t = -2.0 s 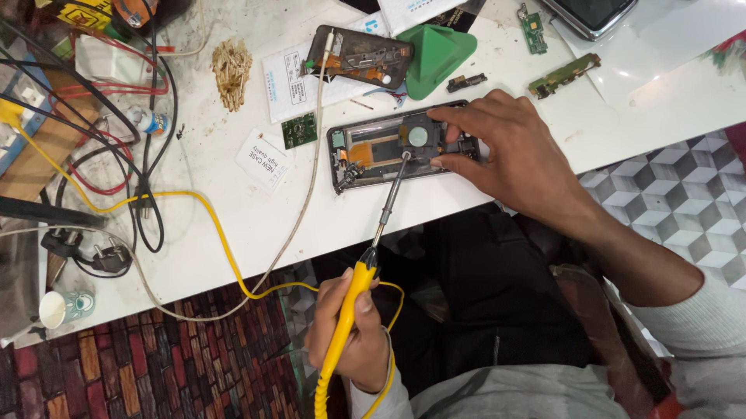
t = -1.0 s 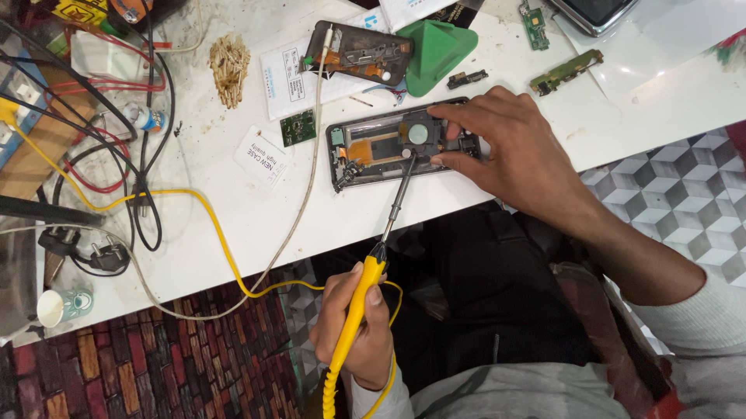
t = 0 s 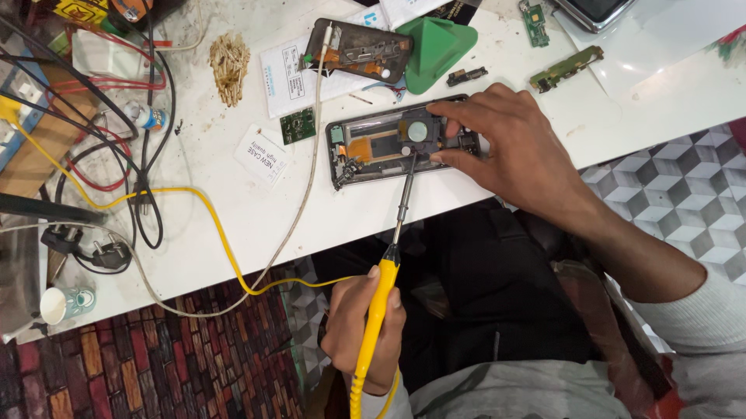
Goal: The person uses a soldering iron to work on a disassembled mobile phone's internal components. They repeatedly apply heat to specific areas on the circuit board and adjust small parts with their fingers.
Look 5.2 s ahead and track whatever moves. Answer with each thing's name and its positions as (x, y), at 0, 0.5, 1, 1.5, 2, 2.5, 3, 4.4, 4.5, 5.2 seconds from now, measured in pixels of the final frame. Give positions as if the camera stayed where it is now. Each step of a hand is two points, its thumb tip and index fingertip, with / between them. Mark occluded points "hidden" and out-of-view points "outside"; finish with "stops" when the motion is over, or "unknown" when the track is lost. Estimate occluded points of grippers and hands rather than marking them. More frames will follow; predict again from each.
yellow soldering iron: (386, 277) (387, 278) (383, 276) (365, 275) (371, 272) (375, 272) (382, 272) (382, 271) (385, 276) (381, 278)
left hand: (394, 282)/(372, 267) (396, 283)/(374, 268) (391, 281)/(369, 265) (366, 281)/(351, 265) (372, 278)/(356, 262) (378, 276)/(361, 263) (388, 278)/(368, 265) (389, 276)/(370, 260) (392, 285)/(373, 269) (387, 282)/(370, 267)

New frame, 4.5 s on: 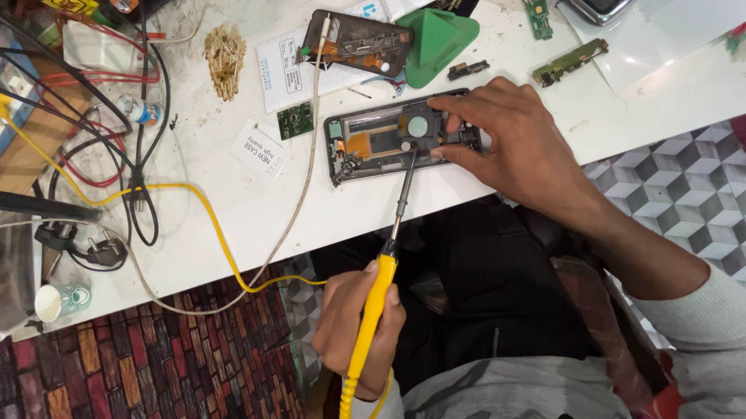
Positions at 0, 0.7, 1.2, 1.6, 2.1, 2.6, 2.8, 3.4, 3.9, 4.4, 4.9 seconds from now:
yellow soldering iron: (384, 272) (380, 275) (379, 275) (378, 271) (376, 270) (329, 295) stops
left hand: (391, 281)/(372, 265) (386, 278)/(368, 263) (384, 276)/(366, 261) (384, 274)/(364, 260) (381, 274)/(362, 260) (327, 305)/(314, 286) (324, 307)/(312, 286) (322, 305)/(310, 285) (324, 307)/(313, 285) (323, 307)/(311, 286) (325, 313)/(312, 290)
right hand: (441, 159)/(434, 107) (442, 158)/(435, 104) (441, 159)/(434, 105) (441, 160)/(434, 106) (440, 157)/(432, 104) (441, 150)/(427, 103) (438, 151)/(428, 103) (437, 147)/(427, 94) (442, 150)/(432, 94) (447, 147)/(433, 126) (449, 147)/(436, 137)

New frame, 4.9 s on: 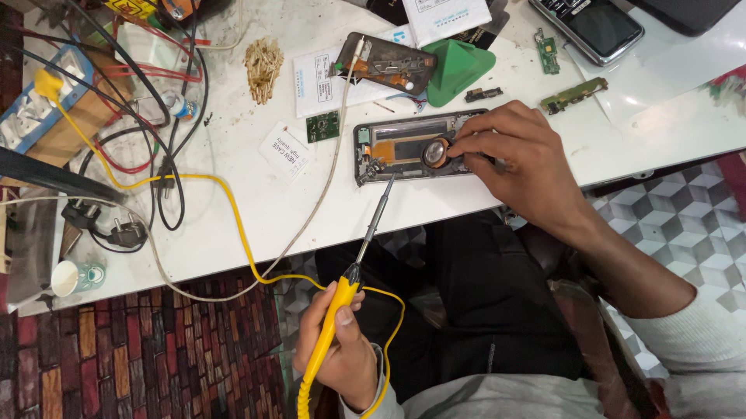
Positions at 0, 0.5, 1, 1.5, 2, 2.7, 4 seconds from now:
yellow soldering iron: (344, 291) (345, 292) (376, 284) (384, 275) (397, 258) (392, 260) (391, 261)
small black speaker module: (437, 152) (441, 150) (446, 131) (446, 134) (449, 131) (450, 132) (450, 125)
left hand: (342, 304)/(329, 284) (345, 302)/(332, 283) (377, 294)/(362, 273) (388, 283)/(371, 262) (402, 263)/(384, 247) (395, 265)/(378, 249) (394, 271)/(380, 253)
right hand: (465, 162)/(454, 151) (461, 163)/(458, 140) (460, 153)/(465, 119) (459, 154)/(465, 123) (462, 149)/(466, 117) (466, 148)/(470, 117) (463, 148)/(466, 126)

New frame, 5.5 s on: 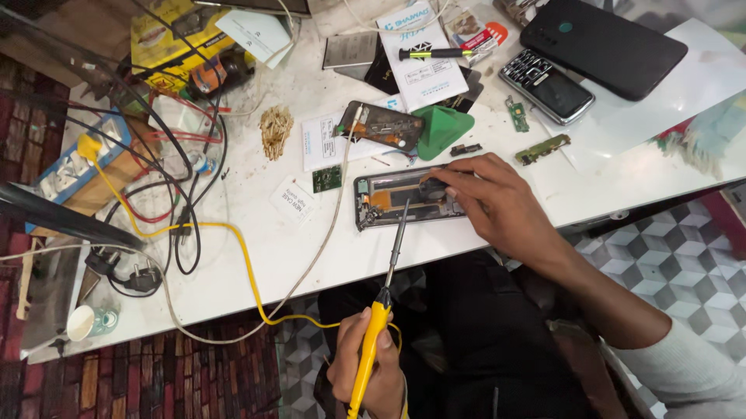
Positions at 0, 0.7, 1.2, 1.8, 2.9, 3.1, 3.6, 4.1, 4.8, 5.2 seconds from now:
yellow soldering iron: (377, 319) (370, 317) (378, 299) (383, 293) (406, 298) (405, 297) (405, 297) (406, 293) (408, 288) (408, 285)
left hand: (382, 322)/(365, 306) (376, 320)/(359, 306) (385, 303)/(370, 289) (388, 296)/(373, 280) (418, 303)/(395, 287) (416, 304)/(391, 287) (419, 304)/(400, 287) (419, 301)/(400, 282) (421, 296)/(400, 279) (421, 292)/(401, 275)
right hand: (450, 195)/(435, 171) (441, 201)/(433, 176) (445, 198)/(433, 178) (444, 198)/(431, 178) (442, 197)/(431, 183) stops

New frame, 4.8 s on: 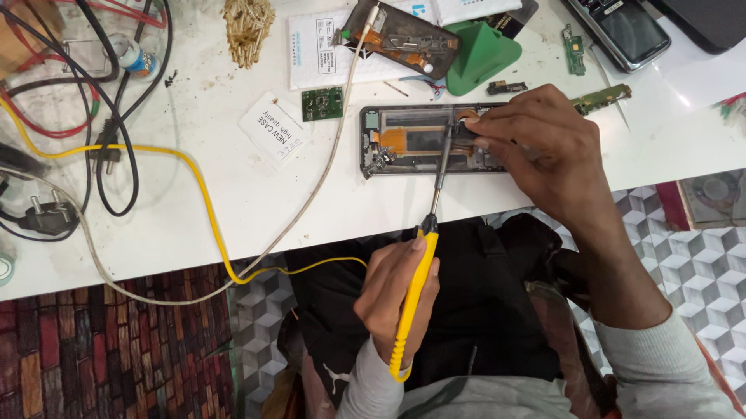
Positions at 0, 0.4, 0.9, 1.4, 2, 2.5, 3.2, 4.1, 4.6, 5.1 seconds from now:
yellow soldering iron: (425, 248) (427, 246) (419, 257) (413, 270) (417, 262) (425, 251) (417, 269) stops
left hand: (437, 257)/(420, 239) (438, 253)/(423, 233) (428, 265)/(405, 244) (421, 277)/(399, 256) (427, 270)/(403, 249) (433, 261)/(415, 239) (427, 279)/(412, 261) (421, 274)/(405, 255) stops

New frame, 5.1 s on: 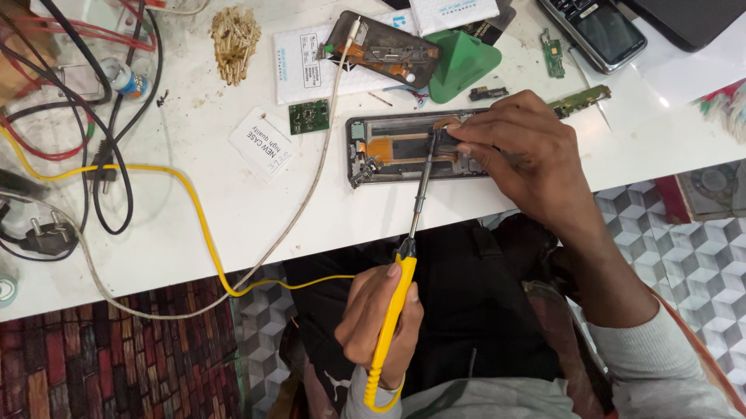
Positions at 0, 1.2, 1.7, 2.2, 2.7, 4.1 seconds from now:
yellow soldering iron: (404, 272) (403, 271) (402, 269) (404, 262) (394, 259) (400, 261)
left hand: (412, 280)/(395, 262) (410, 278)/(393, 261) (408, 276)/(391, 257) (411, 268)/(393, 249) (402, 265)/(380, 247) (409, 268)/(384, 249)

